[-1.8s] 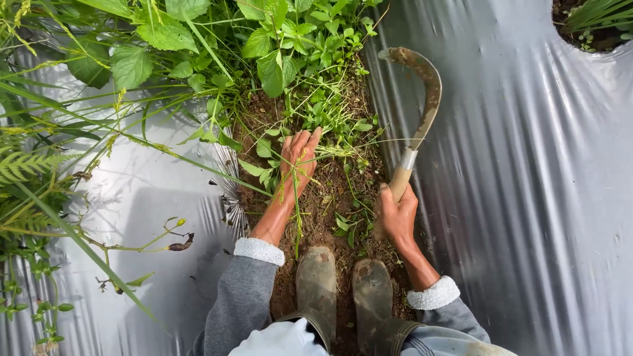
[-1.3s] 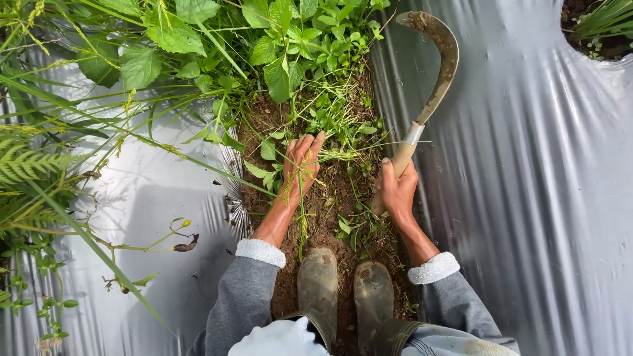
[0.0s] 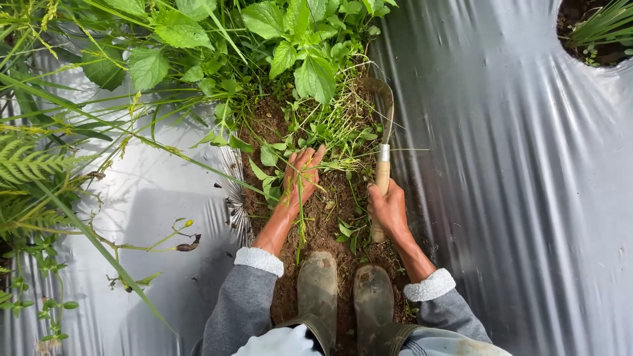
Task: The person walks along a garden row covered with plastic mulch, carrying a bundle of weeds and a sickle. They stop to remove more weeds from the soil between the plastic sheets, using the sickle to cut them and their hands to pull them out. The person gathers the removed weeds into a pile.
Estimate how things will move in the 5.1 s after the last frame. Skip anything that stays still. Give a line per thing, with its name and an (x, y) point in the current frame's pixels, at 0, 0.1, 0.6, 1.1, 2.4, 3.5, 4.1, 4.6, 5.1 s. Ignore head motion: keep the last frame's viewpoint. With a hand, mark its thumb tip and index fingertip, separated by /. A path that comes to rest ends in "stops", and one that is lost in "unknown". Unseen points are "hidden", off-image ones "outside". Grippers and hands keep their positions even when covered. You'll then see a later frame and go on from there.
sickle with wooden handle: (385, 146) (400, 137) (403, 126) (400, 161) (399, 172) (403, 172) (409, 174) (383, 163) (376, 182)
bunch of thin leafy weeds: (331, 133) (331, 133) (331, 133) (328, 134) (332, 137) (320, 169) (314, 148) (304, 152) (317, 167)
left hand: (318, 165)/(322, 151) (318, 164)/(321, 148) (346, 181)/(327, 141) (340, 165)/(347, 146) (334, 130)/(341, 120) (341, 173)/(361, 154) (336, 151)/(340, 143) (323, 145)/(322, 126) (334, 175)/(341, 162)
right hand: (370, 187)/(371, 190) (376, 173)/(376, 179) (380, 164)/(381, 168) (386, 202)/(386, 207) (386, 210)/(386, 217) (388, 214)/(388, 218) (391, 213)/(393, 219) (372, 201)/(369, 206) (374, 222)/(373, 229)

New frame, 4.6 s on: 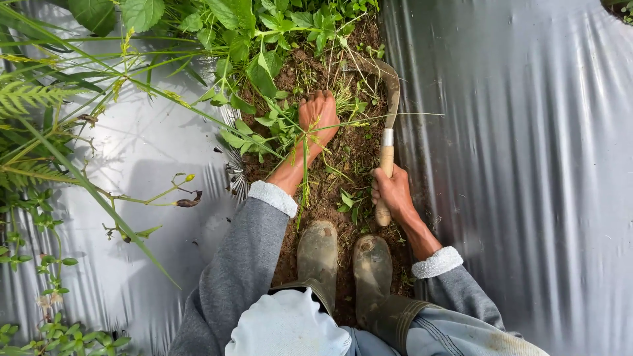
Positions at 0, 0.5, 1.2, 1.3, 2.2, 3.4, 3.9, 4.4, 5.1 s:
sickle with wooden handle: (389, 132) (380, 151) (399, 134) (393, 118) (378, 125) (315, 120) (261, 108) (111, 112) (136, 141)
bunch of thin leafy weeds: (307, 117) (320, 131) (300, 135) (273, 133) (211, 130) (242, 175) (128, 231) stops
left hand: (326, 113)/(325, 92) (337, 144)/(344, 130) (321, 138)/(328, 120) (300, 134)/(306, 117) (289, 146)/(293, 130) (277, 165)/(277, 164) (219, 183)/(216, 171) (141, 174)/(120, 152) (125, 167)/(128, 161)
right hand: (375, 171)/(372, 176) (376, 193)/(375, 199) (382, 178)/(384, 183) (374, 161)/(376, 166) (363, 165)/(367, 174) (315, 164)/(326, 167) (272, 157)/(277, 160) (153, 156)/(161, 160) (173, 188)/(182, 187)

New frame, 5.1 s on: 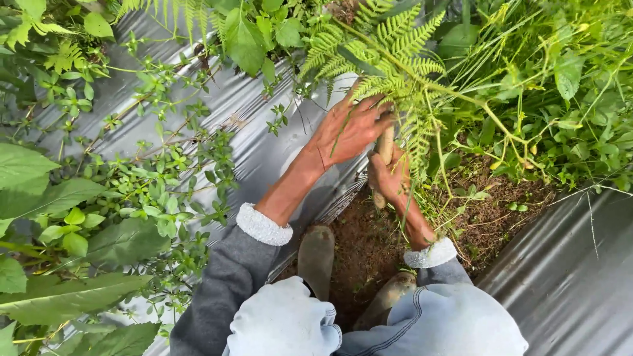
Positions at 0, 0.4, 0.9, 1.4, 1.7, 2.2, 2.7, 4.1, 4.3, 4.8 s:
sickle with wooden handle: (389, 111) (404, 107) (394, 107) (367, 134) (372, 139) (379, 113) (395, 146) (436, 187) (447, 186) (438, 193)
small fern frond: (413, 119) (413, 119) (413, 119) (270, 55) (254, 100) (285, 87) (302, 112) (343, 194) (337, 197) (339, 209)
large fern plant: (371, 49) (371, 49) (371, 49) (260, 37) (325, 70) stops
left hand: (378, 120)/(381, 118) (367, 123)/(381, 110) (370, 124)/(383, 112) (288, 84)/(298, 53) (308, 85)/(301, 72) (323, 115)/(322, 108) (330, 139)/(335, 132) (356, 207)/(364, 205) (358, 224)/(372, 205) (337, 170)/(343, 153)
right hand: (367, 152)/(372, 156) (373, 150)/(374, 157) (365, 149)/(370, 158) (360, 178)/(363, 177) (357, 179)/(362, 180) (367, 156)/(369, 162) (377, 187)/(380, 194) (411, 217)/(410, 222) (418, 216)/(418, 221) (405, 217)/(403, 223)

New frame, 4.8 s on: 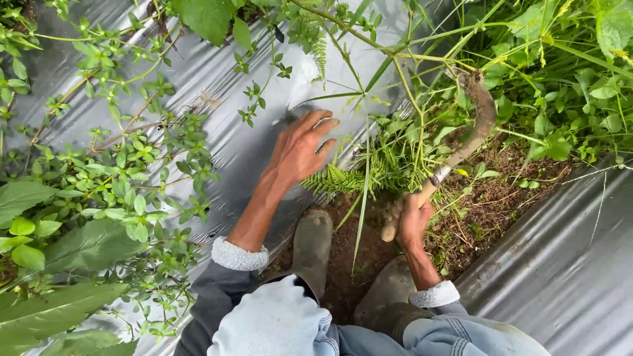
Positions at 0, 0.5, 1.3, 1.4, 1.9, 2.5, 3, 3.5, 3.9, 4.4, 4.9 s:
sickle with wooden handle: (445, 170) (380, 150) stops
broad-leaved weed plant: (213, 15) (213, 15) (213, 15) (213, 15) outside outside (310, 52) (236, 64) (177, 101) stops
small weed clump with roots: hidden hidden hidden hidden hidden hidden hidden (299, 13) (299, 13) outside (274, 20)
left hand: (330, 146)/(337, 127) (298, 104)/(303, 86) (215, 48)/(211, 40) (217, 48)/(205, 31) (219, 47)/(178, 16) (230, 51)/(189, 18) (236, 52)/(217, 31) (242, 57)/(240, 49) (235, 47)/(227, 41) (235, 47)/(227, 40) (237, 49)/(234, 44)
right hand: (406, 194)/(404, 201) (390, 212)/(401, 225) (236, 54)/(240, 41) (227, 31)/(245, 12) outside (277, 26)/(280, 21) (281, 123)/(301, 119) (315, 107)/(315, 93) (288, 6)/outside outside/(310, 6) (305, 5)/(303, 28)

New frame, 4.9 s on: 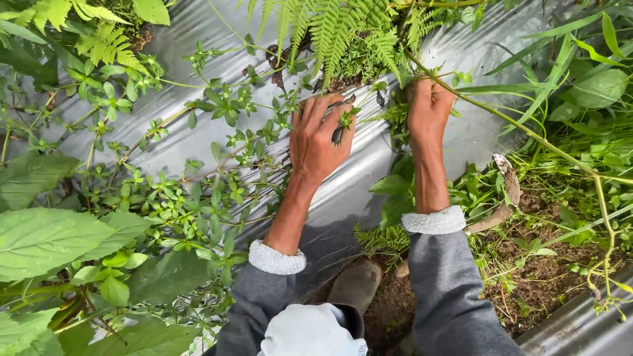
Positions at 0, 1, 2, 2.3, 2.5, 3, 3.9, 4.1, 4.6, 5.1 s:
small weed clump with roots: (405, 104) (393, 64) (413, 138) (411, 151) (392, 186) (392, 186) hidden hidden hidden hidden
large fern plant: (336, 32) (336, 32) (336, 32) (336, 32) (336, 32) (336, 32) (358, 40) (363, 35) (345, 27) (343, 26)
left hand: (350, 115)/(348, 110) (350, 118)/(348, 105) (361, 126)/(353, 108) (361, 125)/(353, 110) (362, 124)/(354, 110) (359, 121)/(354, 105) (363, 124)/(354, 112) (362, 125)/(354, 109) (365, 127)/(359, 103) (357, 117)/(357, 97)
right hand: (418, 81)/(411, 102) (380, 64)/(405, 70) (427, 119)/(417, 143) (411, 172)/(418, 161) (409, 182)/(418, 142) (388, 63)/(391, 50) (418, 79)/(404, 94) (418, 86)/(405, 101) (384, 76)/(382, 93) (380, 81)/(380, 86)

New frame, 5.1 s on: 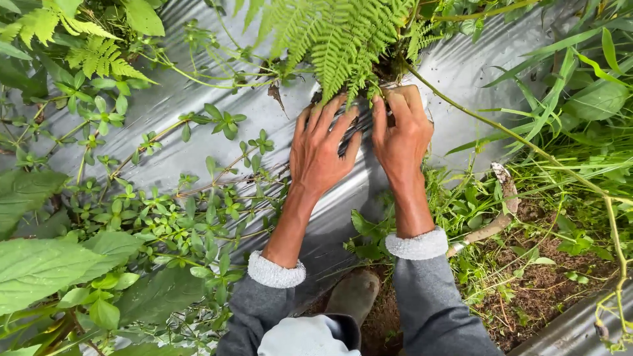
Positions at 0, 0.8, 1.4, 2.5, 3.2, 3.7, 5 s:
large fern plant: (341, 42) (379, 34) (364, 48) (344, 70) (338, 79) (341, 69) (331, 86)
left hand: (355, 130)/(355, 109) (351, 128)/(346, 110) (348, 128)/(345, 111) (356, 64)/(347, 31) (358, 61)/(352, 84) (372, 55)/outside (346, 72)/(355, 63)
right hand: (378, 94)/(378, 99) (392, 65)/(388, 81) (375, 105)/(377, 123) (403, 137)/(407, 130) (399, 122)/(397, 124) (396, 122)/(395, 129) (398, 123)/(395, 136)

